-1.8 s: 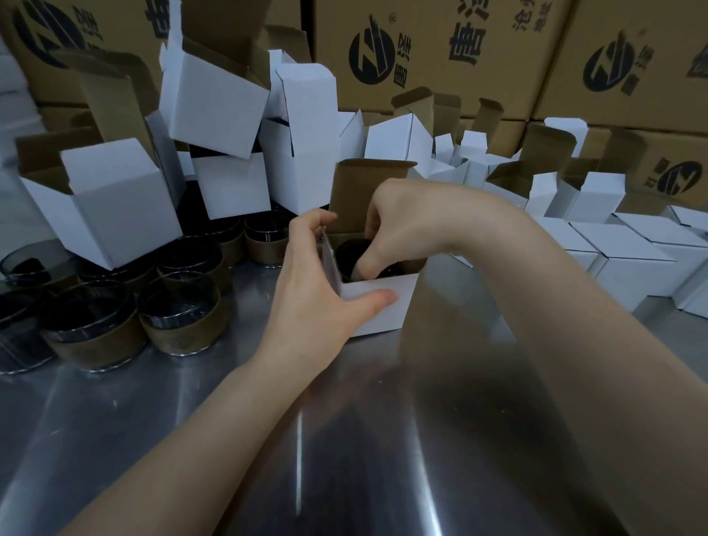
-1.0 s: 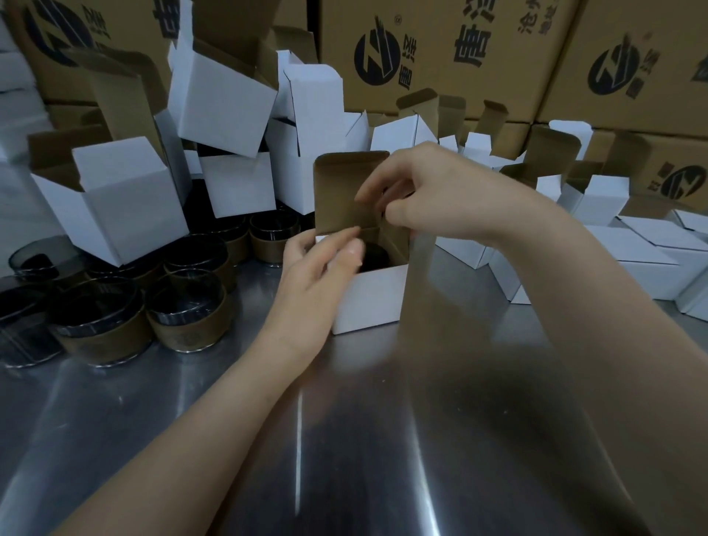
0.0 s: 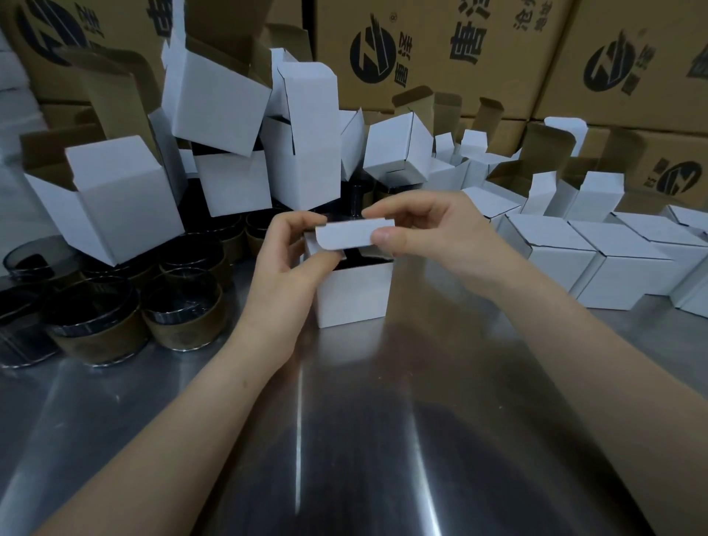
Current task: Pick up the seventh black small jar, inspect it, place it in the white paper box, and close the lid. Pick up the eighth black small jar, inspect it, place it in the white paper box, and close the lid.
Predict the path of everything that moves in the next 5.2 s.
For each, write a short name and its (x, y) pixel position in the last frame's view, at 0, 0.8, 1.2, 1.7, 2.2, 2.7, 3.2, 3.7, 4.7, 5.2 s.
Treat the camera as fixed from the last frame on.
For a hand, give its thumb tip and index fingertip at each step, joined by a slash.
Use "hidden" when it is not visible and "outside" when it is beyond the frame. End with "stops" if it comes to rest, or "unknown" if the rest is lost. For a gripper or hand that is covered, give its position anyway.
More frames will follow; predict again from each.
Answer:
white paper box: (352, 279) (352, 279) (350, 277) (349, 276) (354, 272) (417, 255) (435, 248) (461, 239) stops
black jar with brown band: (259, 233) (259, 233) (259, 233) (259, 233) (259, 233) (259, 233) (259, 233) (271, 238) (302, 256) (336, 250)
left hand: (343, 250)/(329, 221) (349, 261)/(360, 235) (347, 257)/(357, 251) (346, 255)/(336, 215) (340, 244)/(317, 212) (325, 261)/(343, 259) (289, 264)/(278, 218) (298, 274)/(265, 213) (317, 272)/(287, 249) (349, 281)/(318, 242)
right hand: (372, 232)/(365, 212) (367, 252)/(361, 236) (368, 252)/(357, 252) (364, 263)/(358, 258) (345, 274)/(359, 254) (408, 238)/(421, 215) (436, 225)/(447, 207) (378, 257)/(364, 244) (369, 273)/(350, 251) (352, 282)/(348, 223)

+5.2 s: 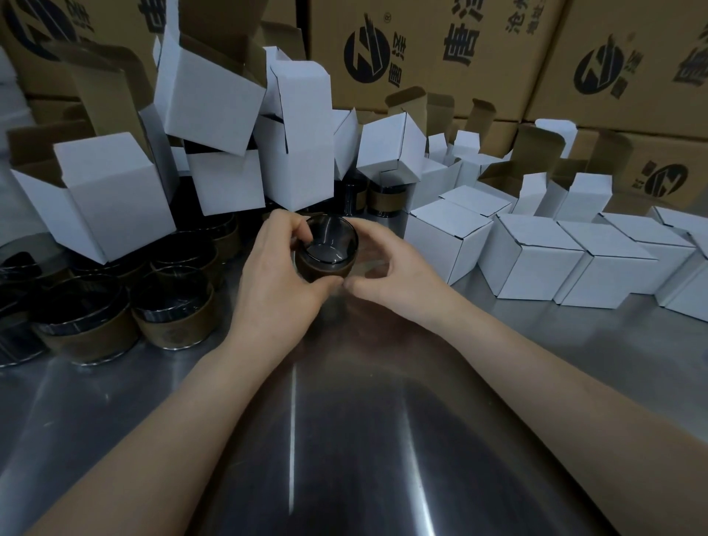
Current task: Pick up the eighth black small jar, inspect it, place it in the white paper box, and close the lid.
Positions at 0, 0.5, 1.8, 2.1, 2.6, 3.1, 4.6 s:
black jar with brown band: (326, 248) (336, 244) (340, 239) (345, 234) (345, 241) (354, 247) (330, 240)
left hand: (342, 279)/(311, 241) (350, 284)/(309, 212) (351, 273)/(324, 207) (350, 274)/(327, 207) (352, 279)/(328, 213) (349, 288)/(333, 198) (336, 280)/(313, 217)
right hand: (344, 280)/(341, 221) (341, 283)/(349, 222) (344, 266)/(348, 204) (347, 269)/(351, 203) (346, 277)/(350, 209) (336, 278)/(349, 217) (327, 277)/(346, 190)

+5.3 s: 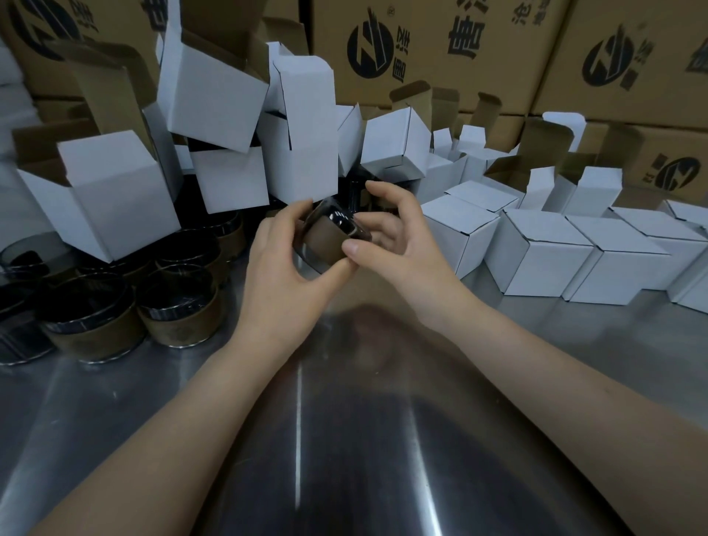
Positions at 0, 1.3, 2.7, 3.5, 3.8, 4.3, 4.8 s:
black jar with brown band: (332, 235) (363, 224) (340, 249) (223, 129) (238, 124) (331, 221) (332, 255)
white paper box: (214, 91) (214, 91) (214, 91) (196, 73) (208, 73) (286, 193) (296, 253)
left hand: (358, 256)/(316, 201) (355, 254)/(327, 197) (308, 204)/(356, 225) (284, 236)/(296, 232) (275, 245)/(276, 222) (250, 202)/(246, 190) (289, 211)/(267, 171)
right hand: (344, 245)/(364, 188) (381, 205)/(327, 262) (351, 266)/(325, 234) (205, 151)/(224, 96) (222, 159)/(240, 93) (315, 258)/(318, 186) (325, 281)/(314, 217)

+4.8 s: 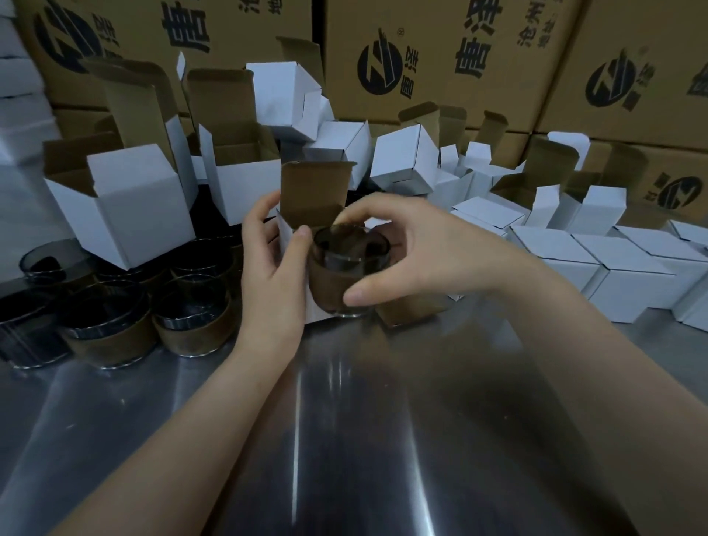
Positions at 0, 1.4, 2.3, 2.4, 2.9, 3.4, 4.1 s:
black jar with brown band: (348, 269) (346, 249) (331, 264) (331, 264) hidden hidden hidden
white paper box: (310, 265) (359, 288) (337, 290) (337, 290) (337, 289) (334, 288) (339, 285)
left hand: (304, 224)/(284, 185) (347, 263)/(327, 206) (306, 235)/(305, 201) (286, 227)/(308, 203) (328, 254)/(285, 205) (329, 252)/(316, 220) (340, 248)/(345, 237)
right hand: (340, 293)/(329, 231) (342, 272)/(370, 250) (352, 194)/(360, 212) (360, 199)/(358, 209) (343, 250)/(356, 210) (349, 217)/(334, 230) (352, 258)/(344, 238)

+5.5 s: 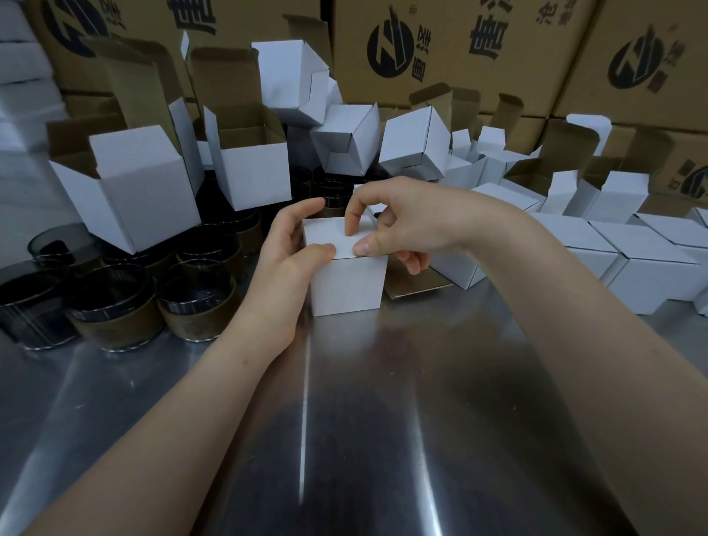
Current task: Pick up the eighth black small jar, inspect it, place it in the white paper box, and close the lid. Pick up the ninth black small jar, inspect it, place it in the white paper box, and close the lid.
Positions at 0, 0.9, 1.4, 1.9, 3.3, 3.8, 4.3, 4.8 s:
white paper box: (346, 269) (342, 271) (371, 240) hidden (682, 186) stops
white paper box: (407, 263) (407, 263) (407, 263) (407, 263) (407, 263) (384, 224) (382, 208) (364, 194)
left hand: (334, 249)/(327, 198) (309, 242)/(314, 203) (286, 221)/(317, 220) unknown
right hand: (349, 244)/(350, 231) (335, 283)/(329, 234) (360, 235)/(351, 181) unknown

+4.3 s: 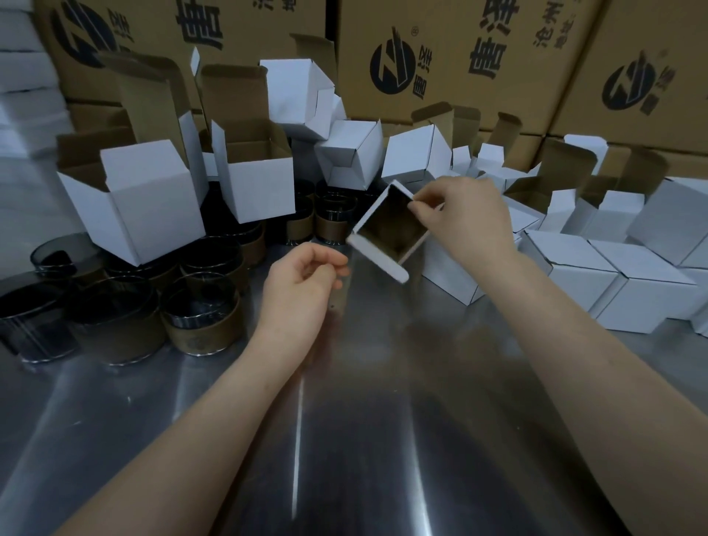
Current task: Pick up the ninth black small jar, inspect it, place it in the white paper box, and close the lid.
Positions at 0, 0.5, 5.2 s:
white paper box: (391, 228) (377, 215) (372, 214)
black jar with brown band: (202, 314) (202, 314) (337, 228)
left hand: (325, 270)/(346, 263) (334, 267)/(335, 236) unknown
right hand: (412, 193)/(414, 193) (405, 199)/(409, 190) (334, 264)/(355, 202)

